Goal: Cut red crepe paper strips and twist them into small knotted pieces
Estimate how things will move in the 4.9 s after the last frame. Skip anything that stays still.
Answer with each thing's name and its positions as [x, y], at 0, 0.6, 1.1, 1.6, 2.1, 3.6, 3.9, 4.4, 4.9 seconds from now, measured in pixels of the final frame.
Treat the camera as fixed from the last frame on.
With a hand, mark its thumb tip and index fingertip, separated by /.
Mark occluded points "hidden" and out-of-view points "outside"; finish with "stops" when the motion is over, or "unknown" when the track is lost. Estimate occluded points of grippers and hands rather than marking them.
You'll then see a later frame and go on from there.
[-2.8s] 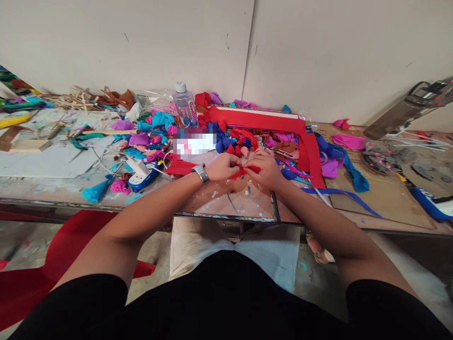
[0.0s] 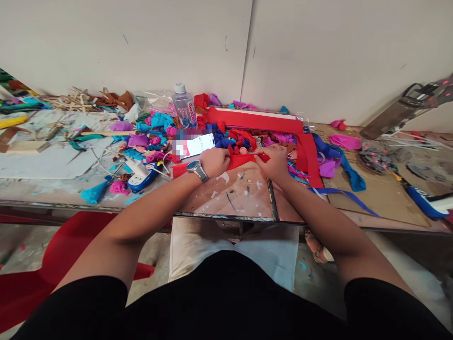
red crepe paper strip: [241, 160] [242, 157] [242, 156] [240, 154] [239, 159] [238, 159] [239, 156] [237, 152] [236, 151]
left hand: [226, 158]/[227, 159] [225, 156]/[225, 157] [222, 155]/[222, 156] [225, 156]/[222, 155] [224, 156]/[226, 149] [220, 153]/[222, 155] [218, 152]/[221, 154] [215, 147]/[217, 149] [215, 144]/[218, 146]
right hand: [255, 156]/[254, 156] [263, 150]/[261, 149] [268, 149]/[266, 147] [258, 154]/[256, 154] [251, 160]/[249, 160] [256, 157]/[255, 158] [262, 152]/[260, 153] [265, 149]/[263, 149] [259, 154]/[258, 155]

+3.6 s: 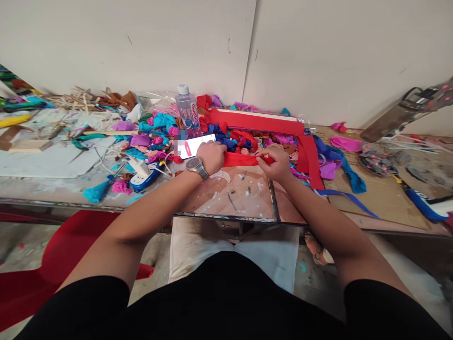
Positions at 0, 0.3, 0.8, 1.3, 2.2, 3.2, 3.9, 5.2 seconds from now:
red crepe paper strip: [240, 160] [240, 157] [239, 153] [237, 152] [240, 157] [236, 171] [235, 170] [235, 174]
left hand: [221, 154]/[224, 155] [220, 153]/[222, 154] [216, 147]/[219, 150] [217, 145]/[220, 147] [226, 157]/[233, 146] [224, 160]/[225, 163] [237, 160]/[221, 165] [224, 163]/[227, 165]
right hand: [257, 158]/[257, 159] [263, 153]/[262, 154] [267, 150]/[265, 150] [261, 155]/[259, 156] [255, 159]/[253, 159] [248, 169]/[247, 170] [255, 166]/[252, 163] [247, 175]/[242, 173]

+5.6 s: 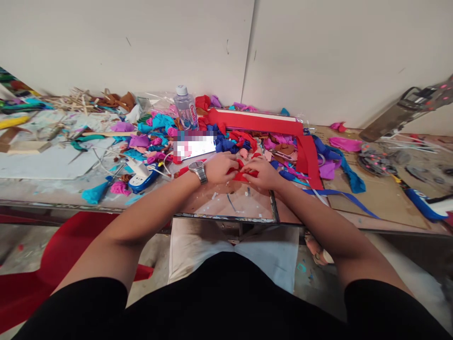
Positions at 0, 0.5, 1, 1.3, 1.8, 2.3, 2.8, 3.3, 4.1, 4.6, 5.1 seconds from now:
right hand: [243, 175]/[241, 175] [243, 173]/[243, 172] [244, 170]/[243, 171] [244, 170]/[244, 171] [244, 168]/[244, 170] stops

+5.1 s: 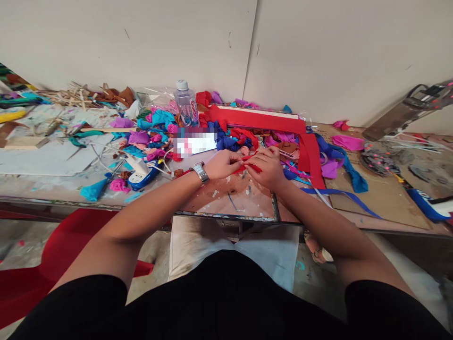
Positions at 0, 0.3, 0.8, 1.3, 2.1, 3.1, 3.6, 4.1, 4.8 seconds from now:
red crepe paper strip: [241, 168] [241, 167] [239, 166] [240, 167] [241, 169] [221, 160] [210, 165] [236, 173] [235, 178]
left hand: [244, 165]/[237, 171] [243, 162]/[238, 170] [239, 171]/[237, 173] [235, 171]/[235, 173] [235, 170]/[234, 174] [197, 161]/[193, 160] [179, 150]/[182, 146] unknown
right hand: [245, 164]/[245, 166] [246, 164]/[245, 162] [248, 164]/[245, 163] [246, 167]/[244, 166] [244, 172]/[243, 167] [250, 166]/[246, 156] [239, 173]/[235, 165] [238, 179]/[234, 171] [237, 187]/[229, 173]

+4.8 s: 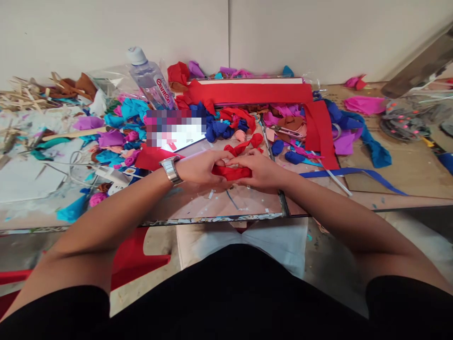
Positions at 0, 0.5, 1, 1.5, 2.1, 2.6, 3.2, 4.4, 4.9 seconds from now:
left hand: [224, 180]/[237, 166] [229, 175]/[235, 170] [229, 174]/[228, 179] [230, 172]/[231, 177] [231, 171]/[231, 177] [230, 169]/[227, 176] [233, 167]/[229, 174] [232, 164]/[230, 165] [234, 168]/[233, 170]
right hand: [236, 183]/[224, 167] [234, 172]/[233, 173] [234, 173]/[233, 173] [235, 169]/[234, 171] [236, 167]/[233, 171] [236, 166]/[235, 170] [236, 166]/[233, 167] [239, 163]/[238, 165] [240, 164]/[239, 166]

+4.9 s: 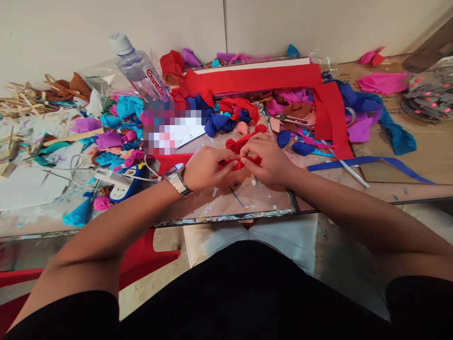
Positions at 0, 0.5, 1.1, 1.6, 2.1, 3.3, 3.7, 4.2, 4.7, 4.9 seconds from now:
left hand: [237, 164]/[237, 166] [235, 166]/[236, 170] [234, 169]/[231, 175] [235, 167]/[231, 172] [234, 164]/[231, 171] [237, 165]/[233, 169] [236, 165]/[234, 170] [237, 163]/[235, 168] [236, 161]/[234, 166] [236, 162]/[235, 164]

